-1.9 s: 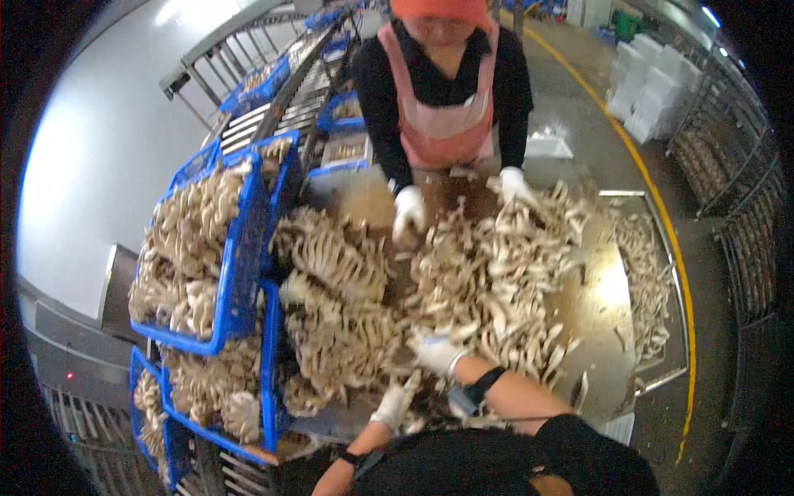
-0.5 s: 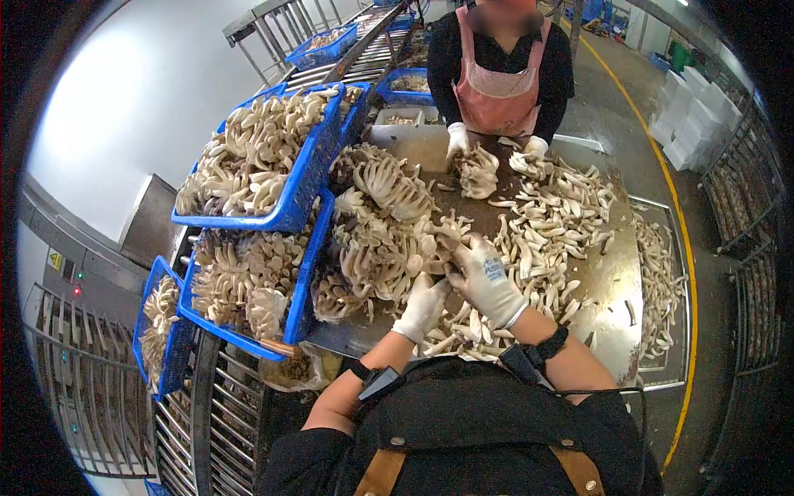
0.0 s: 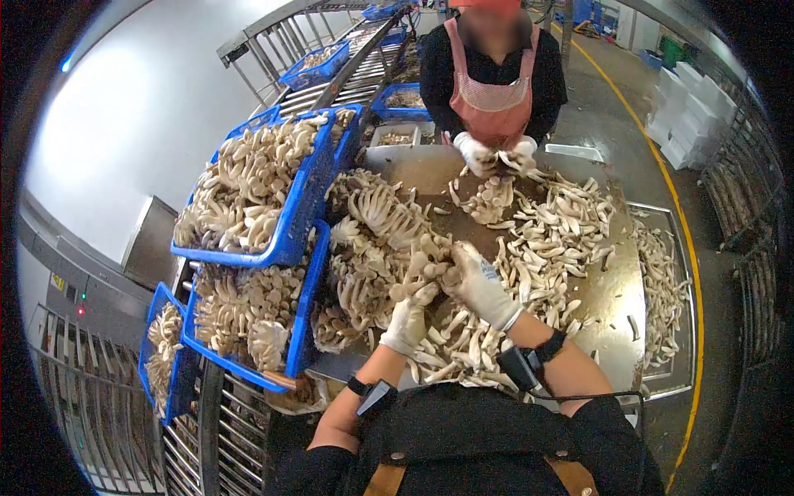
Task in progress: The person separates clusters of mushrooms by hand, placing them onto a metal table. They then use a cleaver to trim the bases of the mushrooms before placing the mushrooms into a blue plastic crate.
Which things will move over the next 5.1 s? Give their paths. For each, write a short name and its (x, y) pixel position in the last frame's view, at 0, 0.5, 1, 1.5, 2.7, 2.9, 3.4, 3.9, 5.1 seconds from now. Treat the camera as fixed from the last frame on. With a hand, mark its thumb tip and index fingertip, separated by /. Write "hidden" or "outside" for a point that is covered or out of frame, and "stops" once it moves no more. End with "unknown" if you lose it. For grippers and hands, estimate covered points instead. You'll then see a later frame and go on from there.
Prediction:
long-stemmed mushroom cluster: (424, 267) (415, 227) (441, 226) (467, 287) (463, 281) (475, 287) hidden hidden hidden
small pale mushroom cluster: hidden hidden hidden (476, 236) (476, 236) (476, 236) (484, 217) (479, 262) (502, 301)
left hand: (434, 286)/(435, 270) (428, 241)/(440, 239) (446, 247)/(445, 234) (458, 294)/(473, 286) (473, 296)/(478, 296) (485, 303)/(488, 307) (488, 225)/(491, 211) (469, 277)/(475, 272) (494, 309)/(504, 302)
right hand: (443, 282)/(448, 249) (455, 279)/(449, 263) (470, 225)/(468, 218) (567, 345)/(558, 321) (516, 294)/(514, 274) (516, 293)/(512, 274) (510, 274)/(510, 254) (542, 279)/(524, 274) (518, 304)/(521, 288)

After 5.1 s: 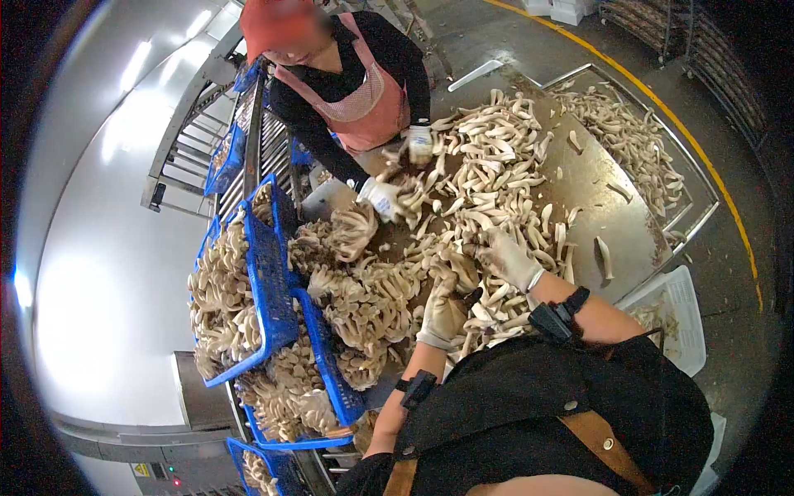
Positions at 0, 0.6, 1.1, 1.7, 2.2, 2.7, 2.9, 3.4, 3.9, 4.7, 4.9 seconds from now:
small mushroom cluster: hidden hidden hidden (438, 247) (468, 233) (412, 254) (414, 250) (396, 247) (420, 267) (444, 267) (452, 263)
left hand: (450, 274)/(459, 261) (445, 265)/(441, 255) (448, 267)/(450, 258) (437, 264)/(436, 259) (470, 247)/(473, 238) (419, 263)/(432, 245) (421, 264)/(431, 249) (397, 261)/(415, 242) (400, 266)/(420, 253) (454, 286)/(454, 268) (464, 280)/(461, 262)
right hand: (473, 254)/(468, 238) (467, 250)/(461, 226) (464, 253)/(457, 242) (504, 247)/(514, 208) (492, 249)/(490, 222) (463, 277)/(447, 265) (438, 256)/(430, 219) (422, 262)/(414, 229) (566, 322)/(550, 303) (459, 271)/(450, 260) (456, 265)/(449, 256)

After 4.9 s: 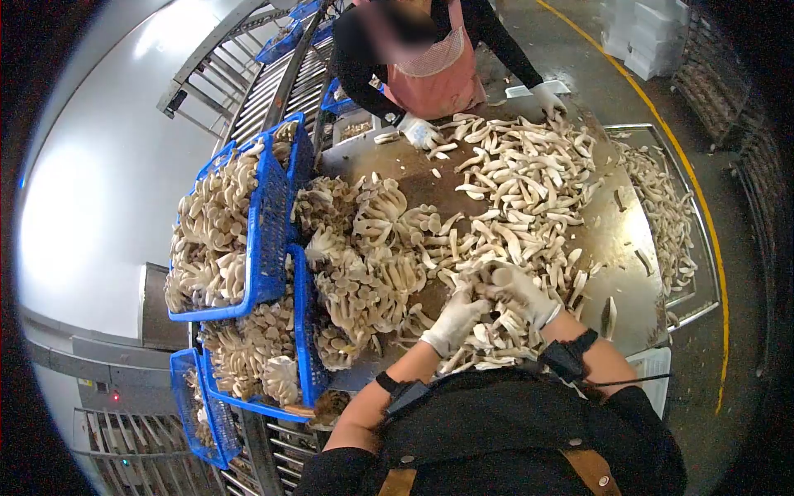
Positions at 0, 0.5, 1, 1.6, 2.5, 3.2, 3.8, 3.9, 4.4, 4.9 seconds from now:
small mushroom cluster: (421, 224) (419, 213) (472, 224) (458, 248) hidden hidden hidden hidden hidden hidden
beige mushroom cluster: hidden hidden hidden (388, 279) (396, 266) (464, 259) (425, 274) (428, 271) (440, 270) (433, 270)
left hand: (484, 301)/(485, 280) (423, 226)/(421, 213) (473, 252)/(472, 239) (466, 255)/(474, 249) (427, 276)/(403, 273) (461, 276)/(435, 246) (438, 280)/(428, 255) (446, 279)/(437, 258) (451, 289)/(435, 255) (453, 290)/(428, 253)
right hand: (485, 286)/(480, 273) (509, 267)/(508, 243) (482, 238)/(486, 224) (494, 238)/(491, 223) (449, 349)/(431, 338) (474, 301)/(483, 246) (463, 284)/(466, 246) (448, 302)/(456, 259) (467, 279)/(460, 259) (492, 268)/(483, 256)

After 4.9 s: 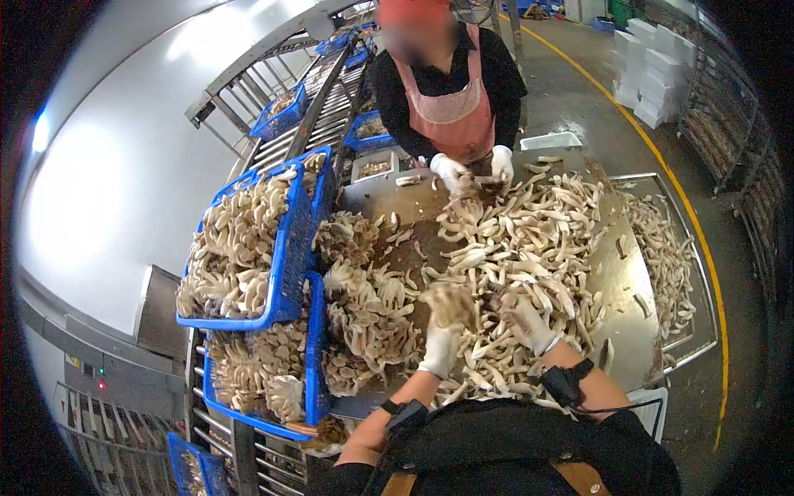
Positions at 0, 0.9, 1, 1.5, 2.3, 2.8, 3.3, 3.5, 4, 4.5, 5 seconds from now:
beige mushroom cluster: (449, 304) (467, 305) (464, 304) (459, 331) hidden hidden hidden hidden hidden hidden hidden
small mushroom cluster: hidden hidden hidden hidden (449, 301) (456, 294) (433, 306) (448, 312) (447, 301) hidden hidden
long-stemmed mushroom cluster: hidden hidden hidden hidden hidden hidden (379, 294) (379, 294) (379, 294) (383, 280) (430, 272)
left hand: (465, 325)/(443, 290) (485, 325)/(479, 305) (481, 321)/(477, 307) (481, 345)/(485, 329) (447, 317)/(445, 298) (464, 287)/(464, 278) (450, 306)/(450, 295) (460, 315)/(467, 300) (457, 308)/(459, 297) (412, 298)/(400, 288) (447, 302)/(441, 268)
right hand: (501, 307)/(493, 295) (485, 309)/(484, 292) (478, 310)/(481, 291) (489, 326)/(477, 323) (466, 261)/(464, 253) (501, 278)/(505, 262) (482, 296)/(480, 279) (485, 297)/(480, 293) (502, 279)/(490, 276) (472, 339)/(460, 322) (493, 339)/(487, 330)

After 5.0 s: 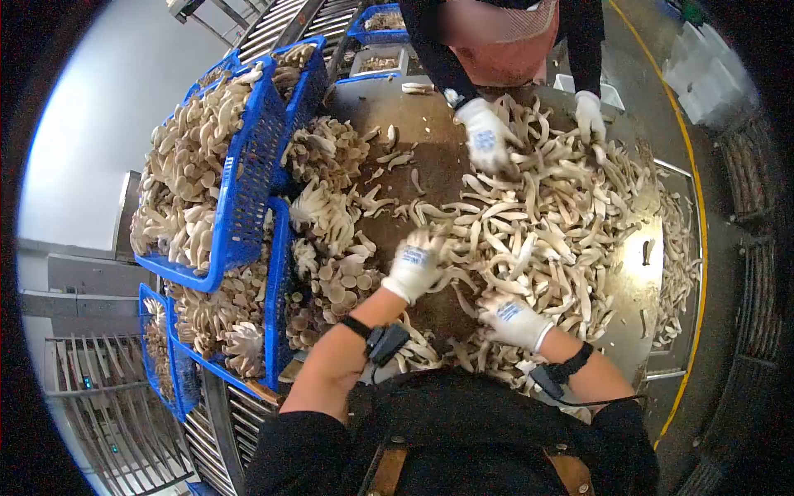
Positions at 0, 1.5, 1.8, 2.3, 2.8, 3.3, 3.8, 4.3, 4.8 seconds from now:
long-stemmed mushroom cluster: (429, 242) (442, 370) (455, 365) (454, 353) (478, 402) (441, 434) (396, 362) (401, 333) (437, 344)
left hand: (441, 267)/(443, 223) (451, 341)/(452, 300) (454, 341)/(455, 303) (454, 327)/(450, 285) (471, 337)/(476, 301) (432, 360)/(456, 323) (426, 319)/(429, 283) (428, 304)/(442, 282) (456, 322)/(458, 289)
right hand: (488, 329)/(482, 314) (467, 340)/(470, 304) (467, 328)/(475, 282) (485, 356)/(483, 319) (508, 361)/(507, 327) (479, 378)/(479, 327) (491, 366)/(490, 314) (461, 349)/(475, 298) (477, 314)/(483, 283)

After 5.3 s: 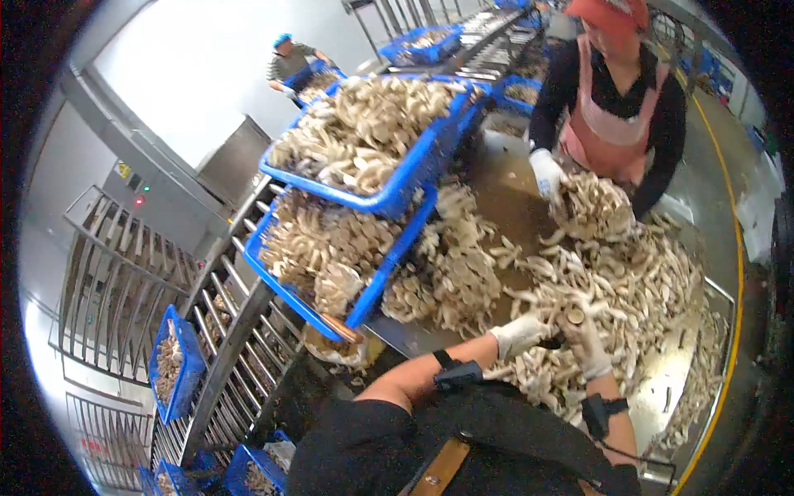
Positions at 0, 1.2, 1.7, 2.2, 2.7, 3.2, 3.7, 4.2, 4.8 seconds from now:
wooden-handled cleaver: (344, 330) (344, 330) (344, 330) (344, 330) (344, 330) (344, 330) (344, 330) (344, 330) (336, 309)
large brown-capped mushroom cluster: (407, 298) (407, 298) (427, 287) (497, 307) (506, 314) (493, 297) (437, 282) stops
left hand: (557, 326)/(563, 315) (515, 277)/(508, 255) (425, 312)/(407, 295) (459, 313)/(450, 292) (473, 354)/(474, 314) (473, 317)/(480, 279) (427, 303)/(419, 296) (408, 315)/(416, 310) (417, 337)/(415, 324)
right hand: (579, 313)/(575, 303) (553, 351)/(557, 329) (479, 373)/(475, 355) (472, 371)/(466, 362) (511, 356)/(529, 337) (495, 327)/(515, 299) (483, 343)/(479, 341) (401, 332)/(402, 330) (346, 332)/(337, 301)

